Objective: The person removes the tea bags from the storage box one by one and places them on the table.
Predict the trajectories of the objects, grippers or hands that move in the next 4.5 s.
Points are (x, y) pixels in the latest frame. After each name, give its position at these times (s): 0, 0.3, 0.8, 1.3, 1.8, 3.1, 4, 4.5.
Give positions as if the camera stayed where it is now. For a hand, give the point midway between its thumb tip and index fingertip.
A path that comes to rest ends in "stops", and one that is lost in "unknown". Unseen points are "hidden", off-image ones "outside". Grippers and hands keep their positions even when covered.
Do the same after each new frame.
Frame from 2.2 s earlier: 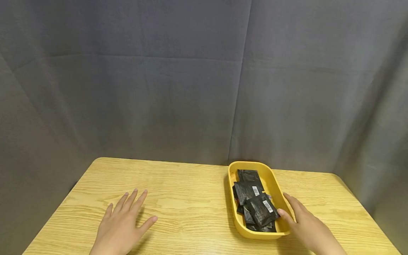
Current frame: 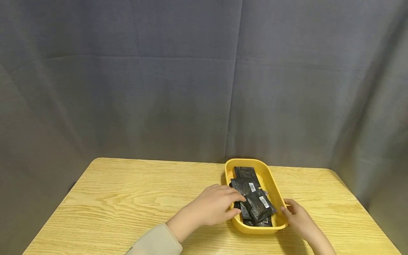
black tea bag with barcode: (259, 206) (259, 206) (265, 210) (264, 209) (263, 199) (235, 173) (211, 176) (204, 178)
left hand: (242, 202) (251, 204) (263, 209) (262, 210) (261, 206) (239, 177) (209, 172) (206, 180)

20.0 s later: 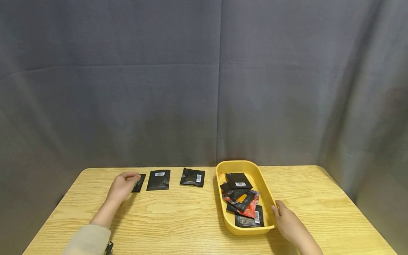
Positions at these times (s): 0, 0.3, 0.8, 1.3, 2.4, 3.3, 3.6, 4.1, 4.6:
black tea bag with green and yellow front: (238, 181) (238, 181) (238, 181) (238, 181) (238, 181) (239, 178) (239, 178) (243, 179) (249, 178)
left hand: (144, 172) (154, 172) (174, 173) (190, 175) (237, 178) (240, 184) (239, 183) (237, 178) (244, 172)

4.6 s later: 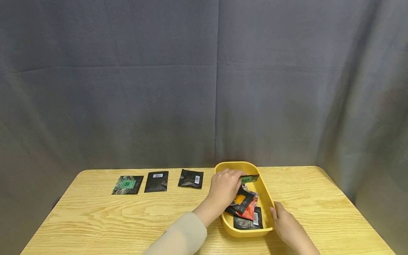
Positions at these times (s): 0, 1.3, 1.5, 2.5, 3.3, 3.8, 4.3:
black tea bag with green and yellow front: (248, 179) (191, 165) (177, 166) (113, 169) (99, 183) (96, 186) (100, 188)
left hand: (242, 174) (184, 161) (171, 161) (109, 170) (92, 181) (90, 181) (110, 172)

